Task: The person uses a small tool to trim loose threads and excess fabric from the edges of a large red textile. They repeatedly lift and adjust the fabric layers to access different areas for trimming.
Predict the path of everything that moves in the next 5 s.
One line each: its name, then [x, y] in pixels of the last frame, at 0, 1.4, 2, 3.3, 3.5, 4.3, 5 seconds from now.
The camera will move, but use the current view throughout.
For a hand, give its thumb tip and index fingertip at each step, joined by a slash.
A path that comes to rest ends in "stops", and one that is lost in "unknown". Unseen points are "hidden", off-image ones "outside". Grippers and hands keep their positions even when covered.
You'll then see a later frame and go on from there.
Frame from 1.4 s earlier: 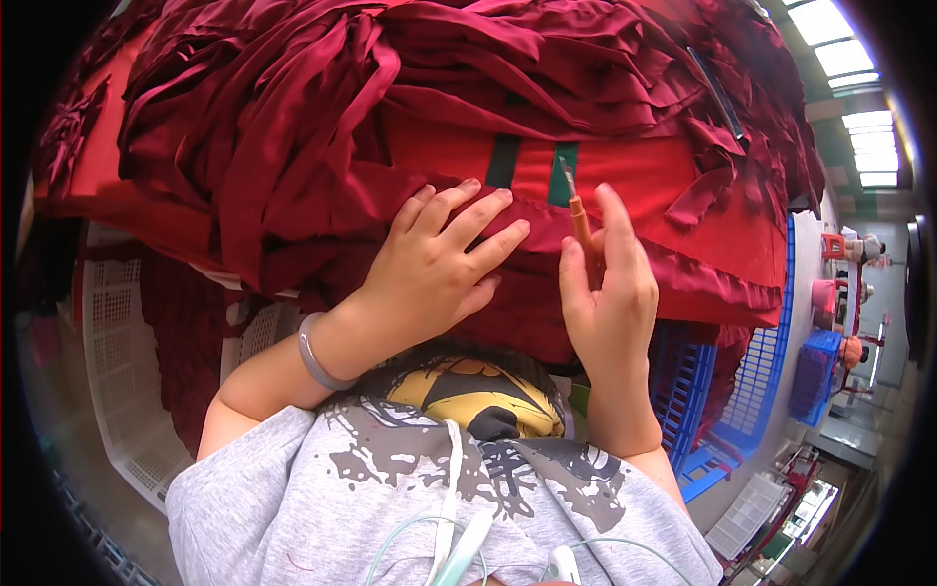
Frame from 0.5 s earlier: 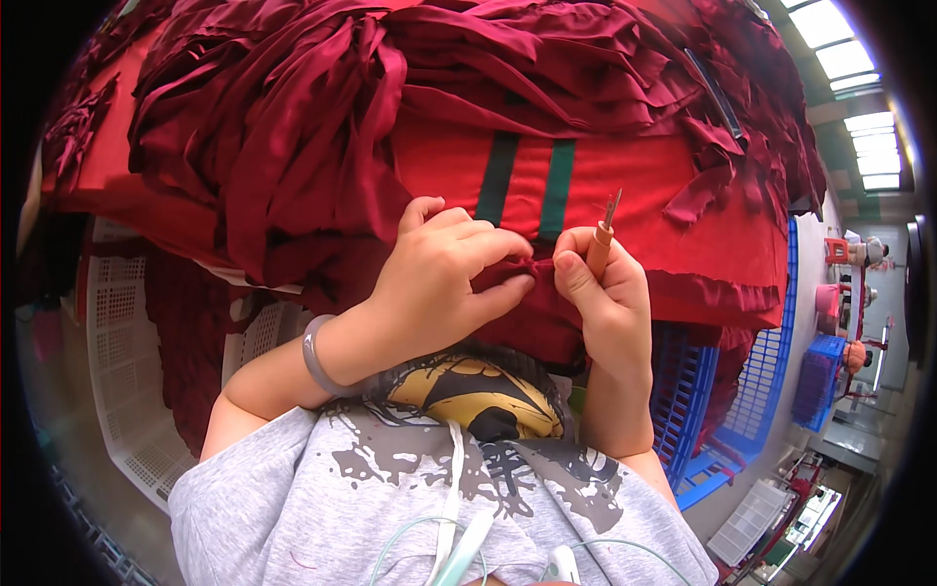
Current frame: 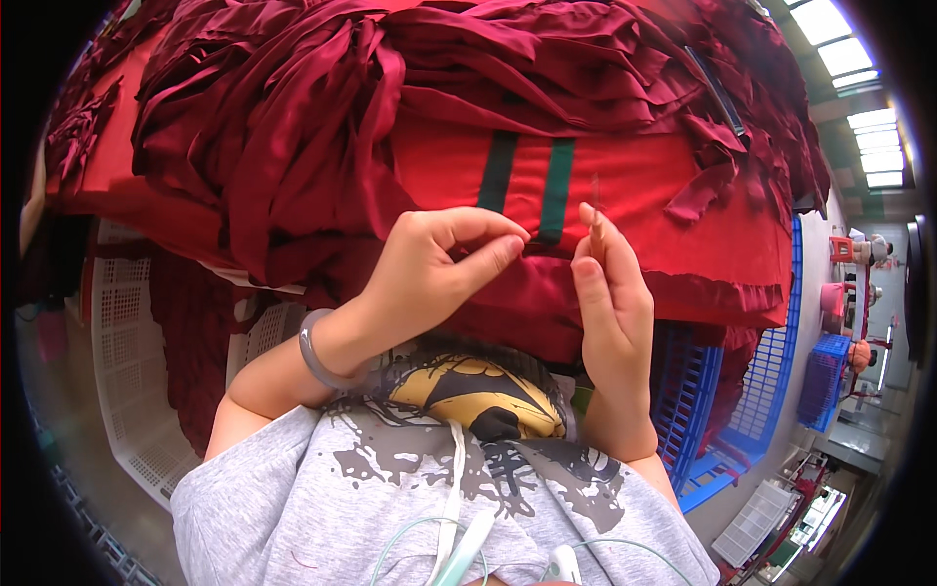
wooden-handled seam ripper: [596, 227] [537, 278] [524, 259] [564, 250] [581, 253] [642, 289] hidden
burgundy fabric strip: [542, 272] [567, 263] [559, 259] [523, 288] [522, 293] hidden hidden
burgundy fabric strip: hidden hidden hidden hidden hidden [537, 118] [533, 182]
left hand: [513, 249]/[522, 238] [506, 235]/[523, 220] [503, 236]/[519, 230] [492, 268]/[511, 211] [480, 275]/[492, 226] [518, 135]/[521, 111] [304, 213]/[317, 204]
right hand: [572, 262]/[576, 218] [544, 308]/[550, 266] [524, 287]/[535, 243] [539, 268]/[539, 280] [553, 270]/[554, 285] [590, 271]/[587, 284] [780, 207]/[776, 183]

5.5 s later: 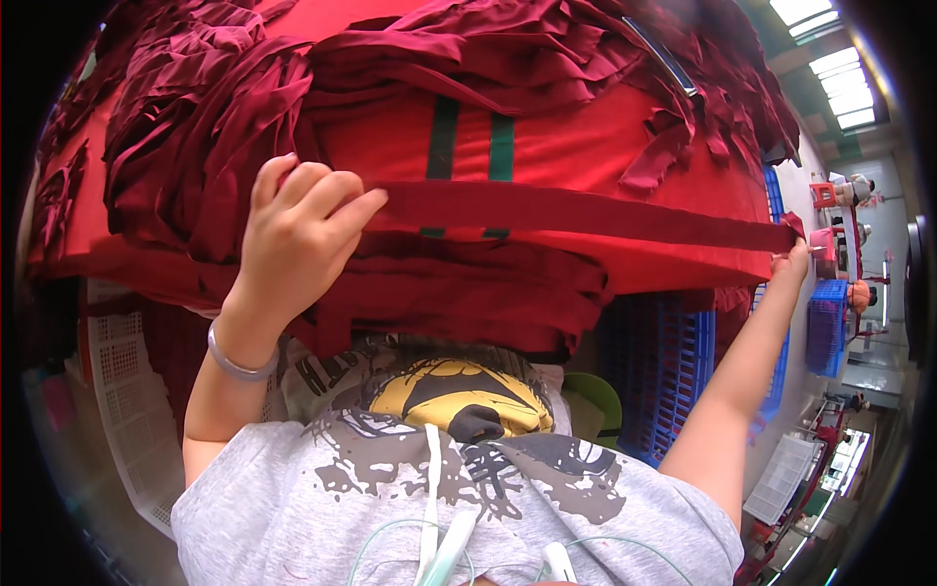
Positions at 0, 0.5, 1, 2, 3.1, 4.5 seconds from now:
wooden-handled seam ripper: hidden hidden [684, 193] [495, 226] [488, 235] [620, 190]
burgundy fabric strip: [498, 205] [528, 216] [516, 217] [481, 220] [492, 221] [401, 253]
left hand: [353, 214]/[367, 203] [363, 223]/[382, 203] [427, 247]/[442, 210] [456, 268]/[463, 208] [446, 265]/[466, 219] [222, 218]/[224, 218]
right hand: [795, 224]/[790, 222] [741, 237]/[741, 233] [682, 201]/[697, 188] [501, 261]/[501, 225] [495, 266]/[495, 231] [587, 177]/[585, 178]

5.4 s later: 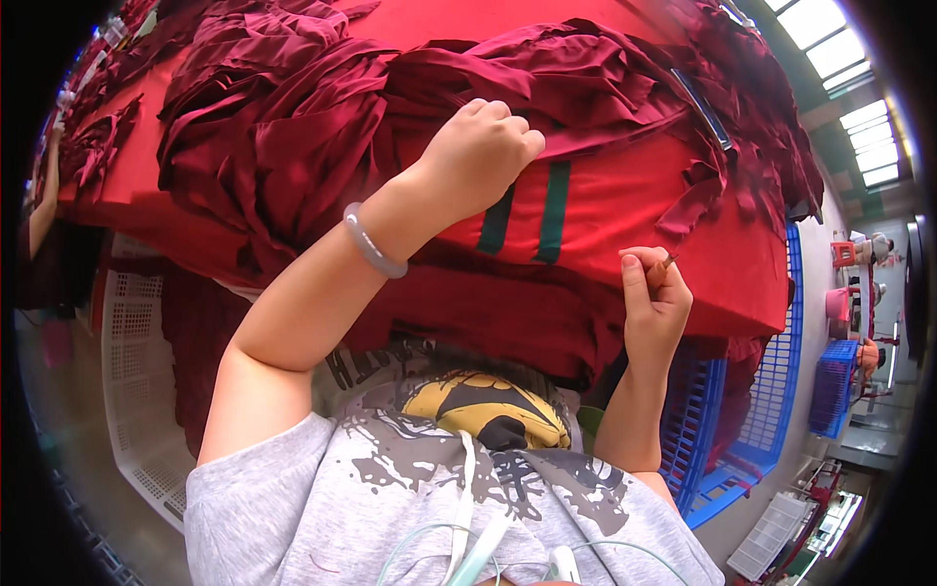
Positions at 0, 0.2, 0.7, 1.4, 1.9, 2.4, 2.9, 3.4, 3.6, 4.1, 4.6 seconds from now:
wooden-handled seam ripper: [660, 268] [660, 261] hidden hidden hidden hidden hidden hidden [620, 377] [739, 368] [802, 348]
burgundy fabric strip: [564, 142] [545, 143] [537, 186] [536, 266] [511, 266] [504, 279] [512, 276] [493, 266] [488, 253] [527, 286] [583, 220]
black smartphone: [701, 108] [701, 108] [701, 108] [701, 108] [702, 110] [752, 151] [767, 210] stops
left hand: [511, 159]/[510, 154] [476, 169]/[476, 161] [424, 248]/[446, 230] [384, 224]/[398, 216] [374, 233]/[403, 212] [370, 238]/[397, 216] [371, 235]/[399, 211] [371, 231]/[397, 206] [372, 217]/[380, 189] [403, 258]/[423, 233] [461, 185]/[481, 170]
right hand: [627, 256]/[622, 262] [615, 250]/[609, 258] [677, 127]/[651, 120] [801, 304]/[799, 307] [711, 140]/[721, 149] [740, 175]/[768, 187] [759, 226]/[783, 243] [657, 365]/[641, 377] [599, 377]/[565, 381] [735, 342]/[732, 330] [792, 321]/[794, 332]

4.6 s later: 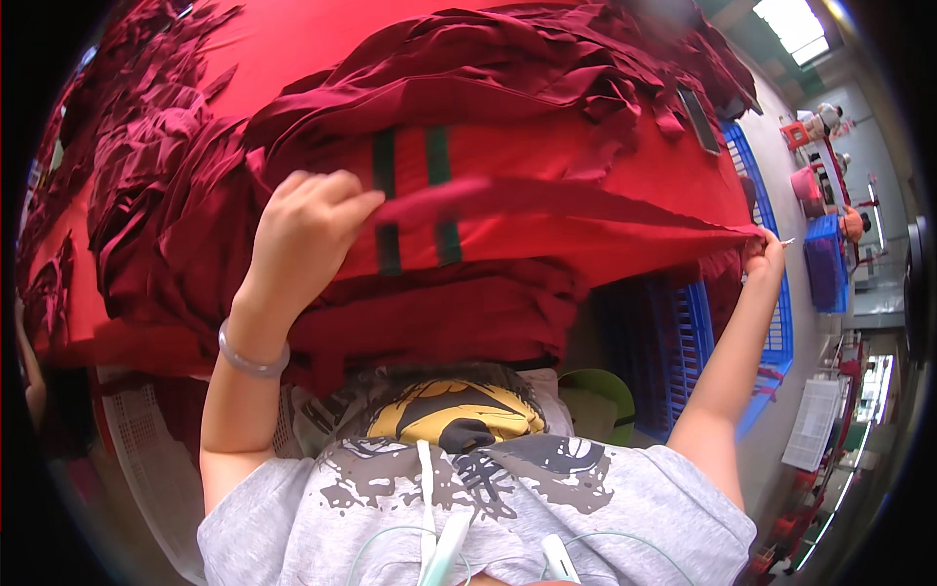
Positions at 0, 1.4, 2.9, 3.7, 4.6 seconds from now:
wooden-handled seam ripper: [777, 245] [467, 224] [470, 237] [444, 239] [439, 205]
burgundy fabric strip: [498, 198] [438, 244] [438, 246] [429, 249] [432, 253]
left hand: [349, 218]/[363, 197] [410, 289]/[406, 250] [423, 302]/[423, 248] [417, 298]/[415, 249] [414, 302]/[421, 250]
right hand: [759, 221]/[764, 232] [497, 260]/[484, 216] [469, 272]/[474, 228] [456, 280]/[449, 239] [457, 232]/[448, 207]

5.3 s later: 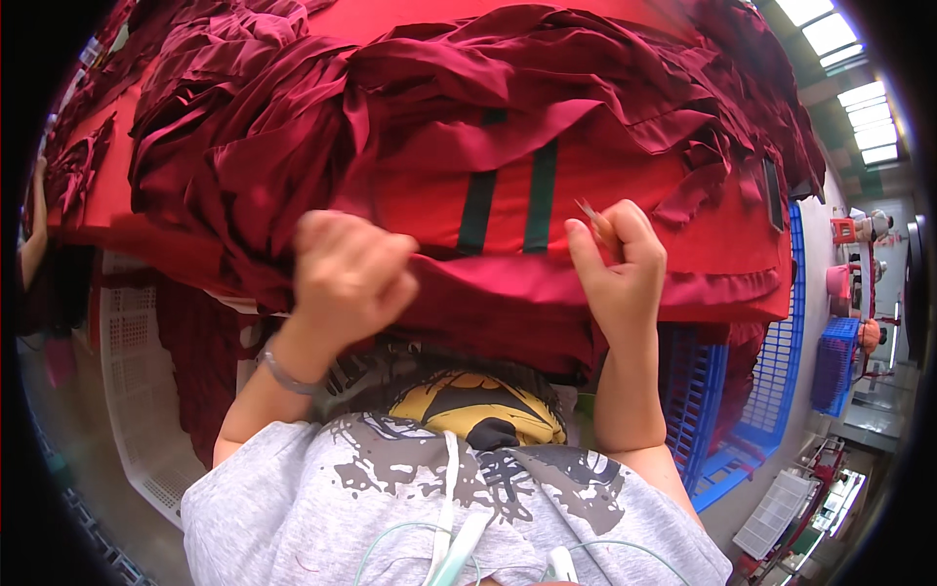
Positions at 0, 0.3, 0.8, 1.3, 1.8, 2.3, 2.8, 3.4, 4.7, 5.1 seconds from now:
wooden-handled seam ripper: [600, 224] [656, 281] [628, 286] [716, 206] [814, 274] hidden hidden [551, 234] [527, 273] [540, 240]
burgundy fabric strip: [505, 278] [439, 291] hidden hidden hidden hidden hidden hidden hidden hidden
burgundy fabric strip: [517, 138] [517, 138] [548, 161] [528, 203] [550, 249] [555, 244] [567, 262] [522, 247] stops
left hand: [384, 261]/[395, 244] [250, 161]/[252, 138] [458, 193]/[473, 178] [350, 277]/[389, 246] [392, 257]/[429, 236] [409, 215]/[459, 190] [411, 235]/[458, 203] [479, 273]/[495, 231] [490, 289]/[500, 232] [486, 290]/[498, 234]
right hand: [576, 222]/[596, 244] [613, 243]/[634, 290] [584, 262]/[559, 290] [750, 172]/[731, 185] [835, 243]/[825, 231] [790, 293]/[801, 286] [785, 302]/[789, 292] [556, 275]/[571, 223] [525, 293]/[535, 246] [532, 274]/[539, 235]

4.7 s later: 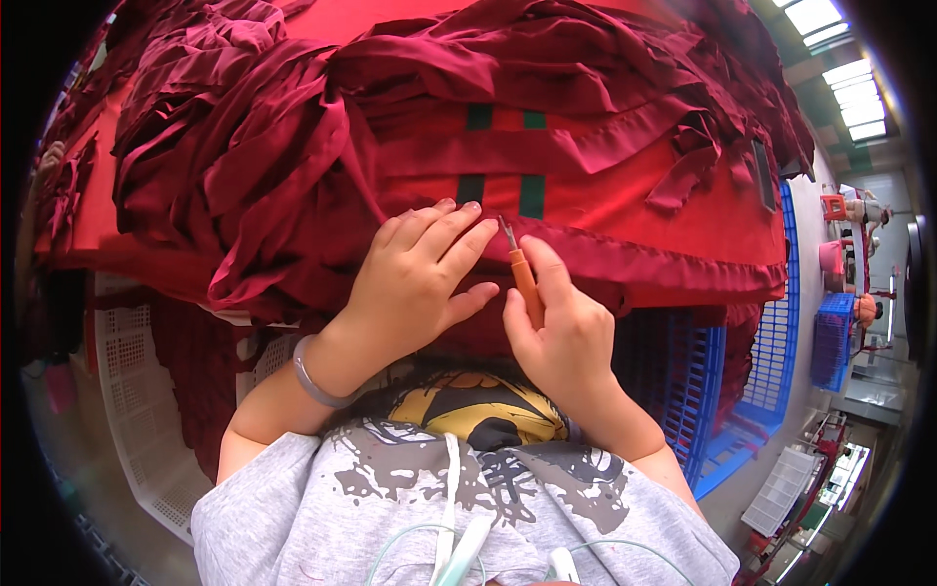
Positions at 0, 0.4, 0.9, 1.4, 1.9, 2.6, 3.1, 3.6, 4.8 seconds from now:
wooden-handled seam ripper: [521, 268] [533, 234] [551, 231] [529, 266] [512, 215] [691, 276] [644, 289] [749, 238] hidden
burgundy fabric strip: [505, 245] [510, 244] [520, 244] [534, 245] [502, 244] [455, 275] hidden hidden hidden
burgundy fabric strip: [505, 151] [505, 151] [505, 151] [505, 151] [505, 151] [505, 151] [533, 157] [534, 226] [550, 228]
left hand: [485, 287]/[491, 228] [481, 287]/[489, 230] [484, 288]/[495, 235] [485, 289]/[499, 239] [482, 286]/[499, 238] [234, 171]/[222, 192] [465, 202]/[466, 176] [344, 252]/[325, 249] [399, 218]/[418, 210]
right hand: [520, 288]/[528, 240] [526, 269]/[532, 229] [537, 265]/[544, 224] [530, 292]/[532, 250] [524, 226]/[528, 215] [655, 236]/[676, 280] [602, 264]/[607, 312] [782, 211]/[776, 189] [809, 270]/[802, 276]

